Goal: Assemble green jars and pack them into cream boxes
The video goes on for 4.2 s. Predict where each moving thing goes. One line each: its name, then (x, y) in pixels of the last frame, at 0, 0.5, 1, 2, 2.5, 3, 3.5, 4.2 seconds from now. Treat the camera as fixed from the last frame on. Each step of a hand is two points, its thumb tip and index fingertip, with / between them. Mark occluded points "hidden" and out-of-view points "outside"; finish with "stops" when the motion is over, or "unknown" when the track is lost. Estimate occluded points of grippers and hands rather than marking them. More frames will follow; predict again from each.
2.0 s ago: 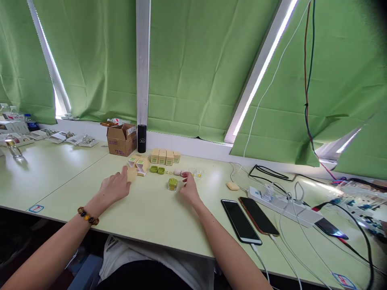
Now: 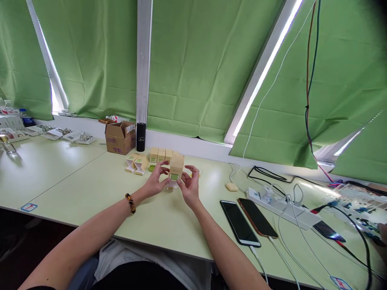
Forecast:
cream cardboard box: (176, 170) (177, 182) (175, 181) (171, 176) (173, 176) (173, 176) (173, 176) (176, 175)
left hand: (171, 178)/(168, 162) (166, 180)/(171, 175) (165, 181)/(169, 182) (168, 169)/(169, 166) (172, 178)/(171, 164) (171, 177)/(170, 165) (171, 177)/(171, 167) (173, 183)/(173, 164)
right hand: (178, 179)/(187, 167) (177, 184)/(181, 173) (180, 182)/(186, 172) (178, 179)/(179, 167) stops

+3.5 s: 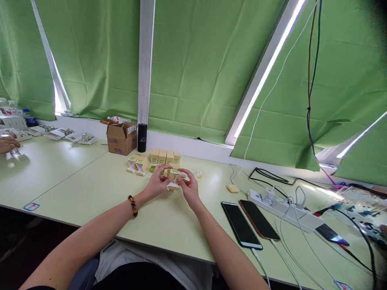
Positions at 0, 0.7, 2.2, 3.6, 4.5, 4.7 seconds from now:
cream cardboard box: (174, 177) (177, 176) (172, 171) (173, 176) (166, 165) (163, 165)
left hand: (172, 178)/(172, 168) (174, 184)/(174, 165) (171, 176)/(169, 166) (169, 173)/(170, 167) (166, 170)/(161, 164) (162, 168)/(156, 161)

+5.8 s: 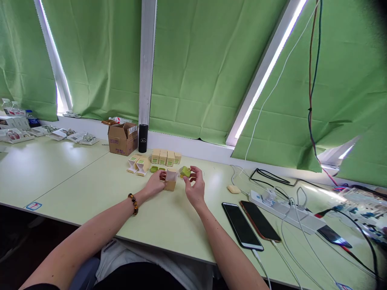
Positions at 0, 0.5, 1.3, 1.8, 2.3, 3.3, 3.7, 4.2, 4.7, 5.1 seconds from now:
cream cardboard box: (171, 181) (171, 183) (173, 189) stops
clear jar with green lid: (184, 172) (185, 172) (179, 175) (176, 181) (173, 184) (173, 185) (173, 186) (174, 186) hidden hidden
left hand: (167, 184)/(168, 175) (169, 176)/(172, 176) (171, 182)/(175, 172) (167, 184)/(175, 172) (167, 184)/(175, 172) (167, 184)/(176, 172) (166, 183)/(174, 172) (170, 180)/(168, 173) (172, 182)/(171, 174) (172, 182)/(172, 180)
right hand: (185, 176)/(190, 168) (186, 176)/(192, 168) (181, 180)/(185, 169) (179, 188)/(175, 178) (177, 181)/(174, 182) (177, 182)/(174, 184) (185, 176)/(183, 175) (180, 181)/(183, 175) (177, 182)/(180, 176) (181, 183)/(178, 179)

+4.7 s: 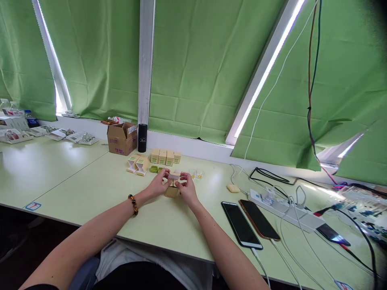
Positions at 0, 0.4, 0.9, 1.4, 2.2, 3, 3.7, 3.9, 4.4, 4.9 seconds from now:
left hand: (171, 182)/(171, 174) (172, 181)/(172, 179) (168, 181)/(170, 178) (167, 186)/(170, 185) (166, 188)/(169, 188) (162, 183)/(164, 186) (162, 181)/(167, 179) (165, 182)/(167, 184) (163, 183)/(165, 185) (162, 179)/(162, 181)
right hand: (176, 182)/(180, 176) (180, 183)/(178, 178) (179, 185)/(178, 183) (178, 187)/(177, 187) (179, 190)/(178, 190) (184, 185)/(184, 182) (182, 187)/(184, 183) (183, 185)/(183, 184) (182, 187)/(181, 186) (180, 191)/(180, 178)

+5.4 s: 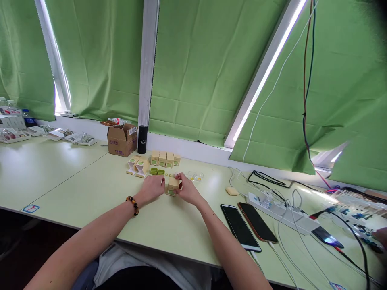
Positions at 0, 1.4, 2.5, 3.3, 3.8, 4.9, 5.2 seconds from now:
cream cardboard box: (173, 186) (178, 164) stops
green square lid: (161, 172) (161, 172) (161, 172) (161, 172) (162, 172) (176, 181) (173, 181)
left hand: (162, 182)/(162, 184) (163, 183)/(164, 186) (164, 184)/(164, 187) (154, 177)/(155, 177) (157, 176)/(158, 178) (164, 181)/(175, 176) (165, 186)/(183, 184)
right hand: (177, 191)/(176, 181) (182, 170)/(180, 168) (180, 172)/(177, 166) (173, 192)/(172, 190) (173, 191)/(172, 189) (177, 185)/(177, 176) (174, 187)/(174, 177)

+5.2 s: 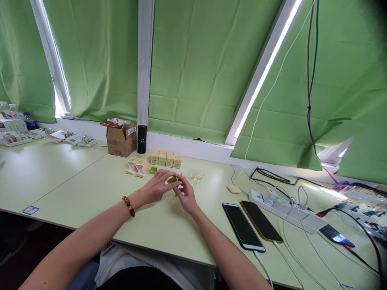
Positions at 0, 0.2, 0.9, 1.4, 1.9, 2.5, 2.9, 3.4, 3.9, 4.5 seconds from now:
green square lid: (172, 180) (173, 183) (170, 177) (160, 167) (159, 167) (163, 170) (166, 172) (169, 177) (169, 181) (169, 182)
small yellowish jar insert: (170, 174) (170, 174) (170, 174) (170, 174) (171, 173) (177, 179) (178, 178) (176, 176) (172, 180) (171, 182)
left hand: (165, 185)/(182, 183) (170, 185)/(177, 178) (171, 182)/(171, 173) (157, 166)/(161, 166) (157, 166)/(161, 165) (162, 172)/(164, 165) (163, 175)/(166, 167) (167, 184)/(167, 172) (170, 189)/(169, 176) (170, 190)/(169, 177)
right hand: (174, 187)/(174, 176) (172, 189)/(174, 176) (178, 184)/(177, 175) (176, 177)/(173, 177) (174, 175)/(170, 175) (179, 176)/(180, 176) (178, 178)/(180, 176) (176, 179)/(177, 176) (175, 182)/(171, 180) (174, 182)/(170, 182)

